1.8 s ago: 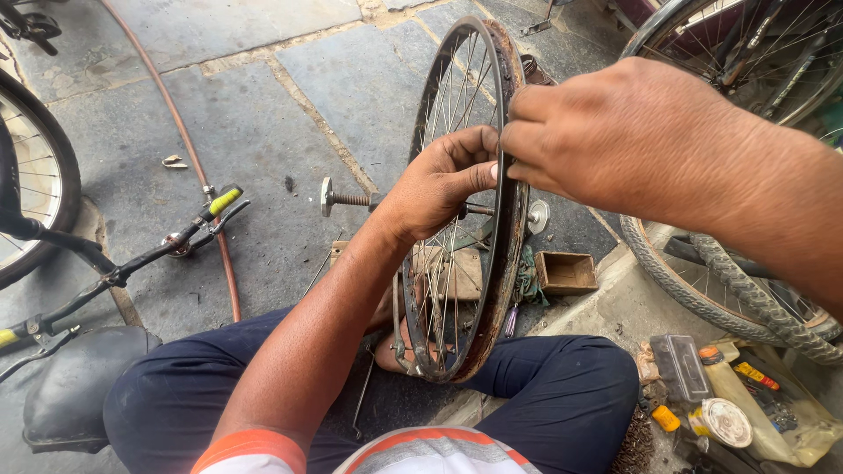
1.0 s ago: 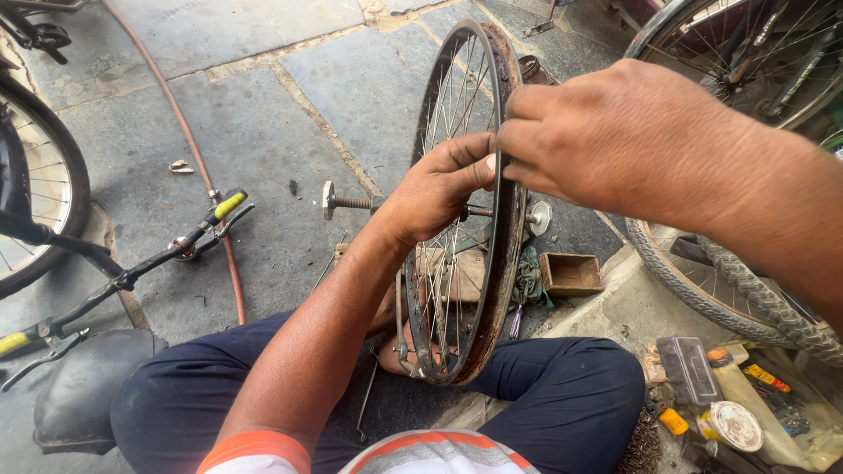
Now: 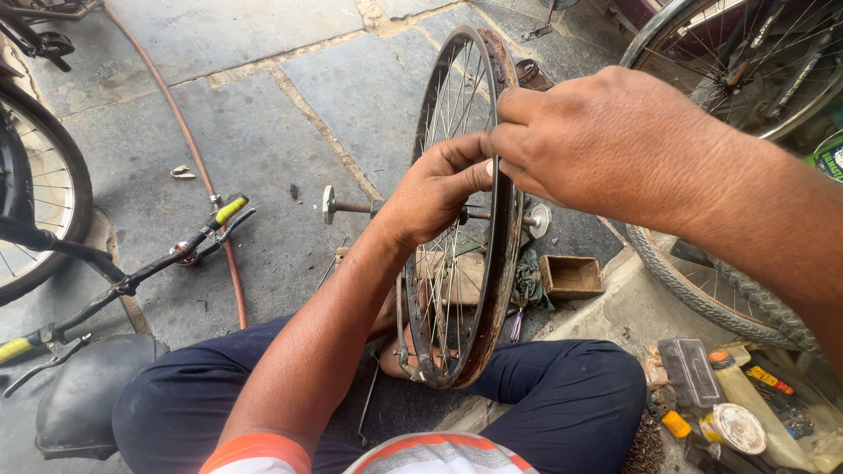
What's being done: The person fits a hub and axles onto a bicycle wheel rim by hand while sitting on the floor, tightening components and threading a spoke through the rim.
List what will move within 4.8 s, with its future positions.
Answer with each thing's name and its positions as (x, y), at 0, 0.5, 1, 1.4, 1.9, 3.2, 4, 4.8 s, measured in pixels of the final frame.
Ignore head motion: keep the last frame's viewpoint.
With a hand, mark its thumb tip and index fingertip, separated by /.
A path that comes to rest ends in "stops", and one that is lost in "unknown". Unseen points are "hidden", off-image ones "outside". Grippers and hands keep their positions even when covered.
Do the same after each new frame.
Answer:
rusty spoked bicycle wheel: (464, 213) (464, 213) (465, 216) (468, 218) (476, 222) (484, 208) (487, 208) (497, 207)
round metal spoke wrench: hidden hidden hidden hidden (508, 321) (528, 199) (527, 193) (503, 202)
left hand: (500, 169)/(516, 157) (496, 165)/(513, 155) (495, 167)/(511, 157) (495, 169)/(506, 166) (489, 175)/(496, 159) (473, 162)/(485, 155) (469, 178)/(475, 161) (495, 167)/(479, 179)
right hand: (507, 178)/(514, 134) (518, 180)/(524, 143) (512, 178)/(522, 146) (574, 197)/(581, 198) (508, 316)/(498, 311) (497, 214)/(529, 200) (511, 208)/(524, 193) (493, 219)/(504, 200)

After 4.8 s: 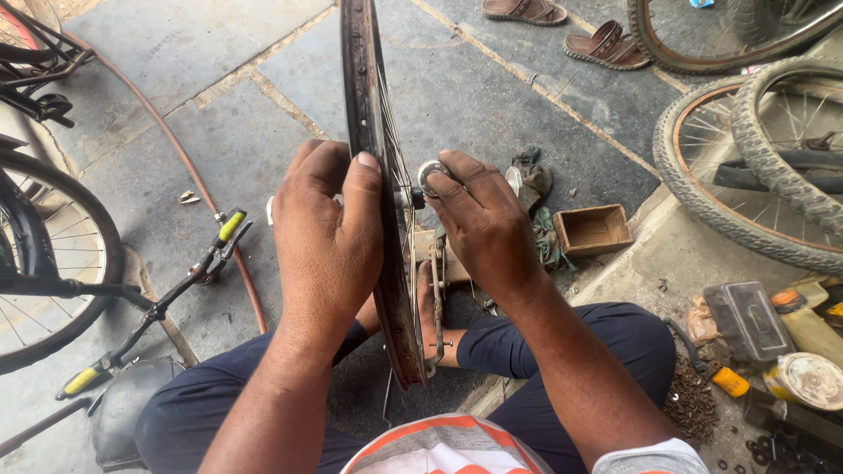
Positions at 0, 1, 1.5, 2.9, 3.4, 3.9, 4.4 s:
rusty spoked bicycle wheel: (386, 198) (391, 196) (385, 193) (368, 203) (367, 207) stops
round metal spoke wrench: (433, 178) (426, 179) (392, 183) hidden hidden hidden hidden
left hand: (362, 154)/(363, 168) (369, 167)/(369, 151) (363, 173)/(346, 118) (352, 182)/(332, 126) (350, 176)/(335, 121) (353, 174)/(331, 118) (352, 175)/(327, 120)
right hand: (428, 198)/(431, 177) (410, 205)/(428, 182) (391, 197)/(395, 174) (364, 177)/(387, 174) (361, 172)/(374, 153) (378, 188)/(370, 164) (396, 191)/(389, 174)

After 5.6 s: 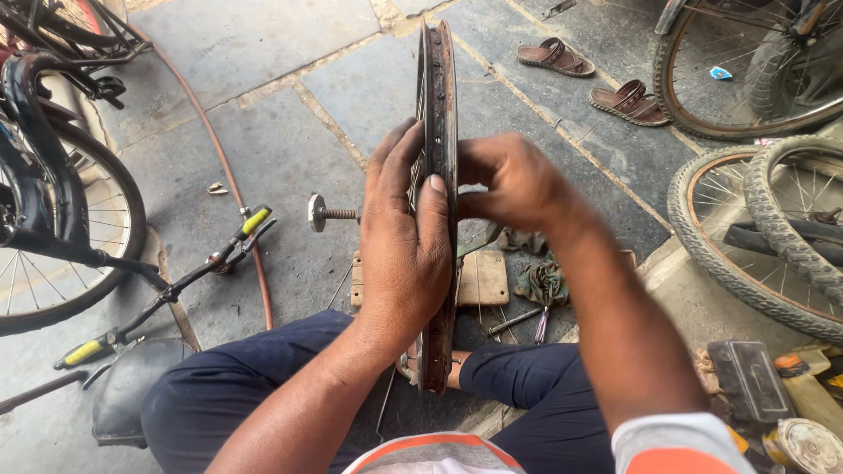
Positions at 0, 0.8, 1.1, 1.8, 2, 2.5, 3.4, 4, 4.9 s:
rusty spoked bicycle wheel: (436, 211) (436, 212) (436, 209) (433, 205) (434, 207) (436, 206) (474, 226) (480, 227) (466, 227)
round metal spoke wrench: hidden hidden hidden hidden hidden hidden (438, 346) (438, 354) (443, 373)
left hand: (430, 180)/(415, 123) (433, 192)/(418, 127) (433, 191)/(416, 129) (429, 208)/(410, 144) (431, 207)/(412, 143) (438, 202)/(416, 139) (433, 391)/(436, 364) (425, 394)/(429, 368) (434, 373)/(456, 347)
right hand: (438, 207)/(436, 188) (452, 206)/(429, 179) (435, 209)/(448, 209) (453, 192)/(423, 195) (459, 214)/(434, 213) (437, 194)/(451, 187) (488, 369)/(478, 348) (444, 338)/(450, 333) (488, 363)/(484, 348)

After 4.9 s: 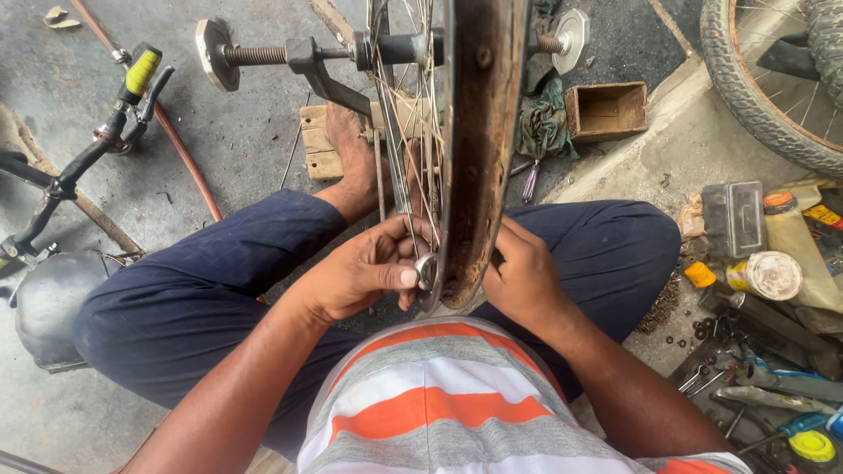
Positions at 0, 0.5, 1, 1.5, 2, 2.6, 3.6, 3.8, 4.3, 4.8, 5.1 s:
rusty spoked bicycle wheel: (441, 66) (401, 65) (440, 67) (449, 67) (451, 66) (440, 66) (443, 67) (442, 64) (440, 61) (431, 64) (443, 65)
round metal spoke wrench: (425, 270) (423, 259) (421, 249) (417, 242) (429, 264) hidden (416, 234) (424, 228) hidden hidden hidden
left hand: (415, 275)/(437, 235) (405, 240)/(398, 193) (417, 259)/(440, 236) (416, 258)/(428, 234) (420, 279)/(451, 243) (422, 234)/(420, 210) (398, 270)/(399, 251) (408, 280)/(406, 256) (445, 321)/(422, 275) (370, 286)/(359, 257) (404, 300)/(392, 272)
right hand: (477, 248)/(470, 231) (446, 304)/(447, 282) (444, 301)/(444, 282) (443, 288)/(443, 274) (453, 314)/(451, 288) (442, 274)/(447, 264) (420, 230)/(416, 218) (426, 214)/(427, 206) (472, 52)/(467, 67) (478, 38)/(470, 59) (470, 51)/(457, 48)

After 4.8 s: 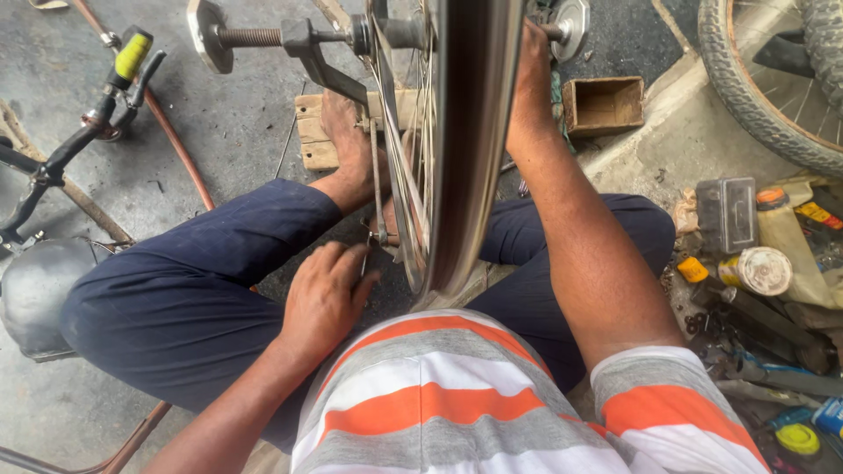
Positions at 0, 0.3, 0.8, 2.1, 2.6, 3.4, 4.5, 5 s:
rusty spoked bicycle wheel: (437, 53) (449, 54) (446, 53) (376, 15) (355, 13) (372, 16) (380, 10) (410, 13)
round metal spoke wrench: hidden hidden hidden (451, 147) (463, 139) (485, 124) hidden hidden
loose steel spoke: hidden hidden hidden (454, 105) (449, 105) (543, 83) (553, 88) (553, 88)
left hand: (374, 276)/(364, 247) (408, 290)/(397, 262) (418, 306)/(409, 277) (409, 189)/(404, 175) (346, 168)/(366, 184) (373, 170)/(368, 171) (349, 151)/(352, 149) (418, 166)/(411, 150)
right hand: (486, 27)/(477, 48) (478, 40)/(465, 36) (466, 44)/(468, 27) (456, 140)/(454, 136) (461, 125)/(462, 116) (505, 101)/(507, 102) (524, 96)/(528, 90) (539, 90)/(529, 83)

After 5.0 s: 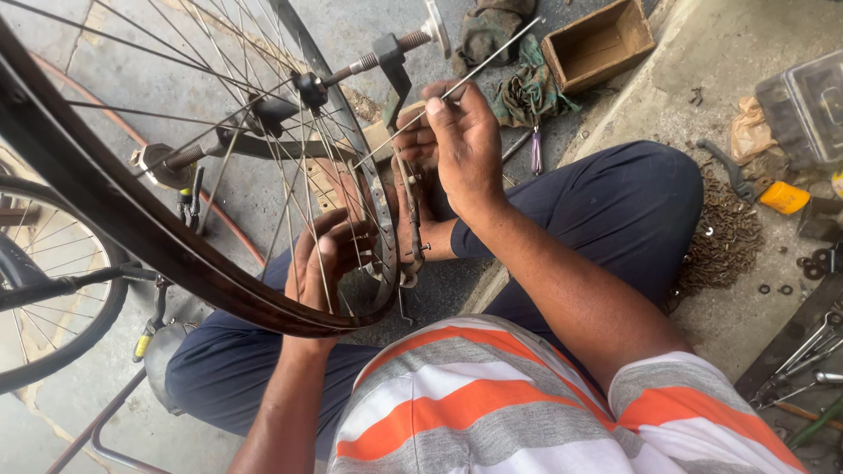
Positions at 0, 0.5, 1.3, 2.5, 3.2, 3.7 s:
loose steel spoke: (448, 92) (443, 91) hidden (476, 76) (447, 103) (442, 106)
left hand: (326, 236)/(345, 209) (274, 235)/(315, 205) (138, 265)/(137, 242) (285, 207)/(285, 197) (344, 191)/(331, 166) (329, 208)/(329, 190)
right hand: (434, 102)/(425, 99) (425, 98)/(420, 95) (388, 18)/outside (445, 80)/(448, 75) (431, 108)/(431, 102) (428, 110)/(426, 104)

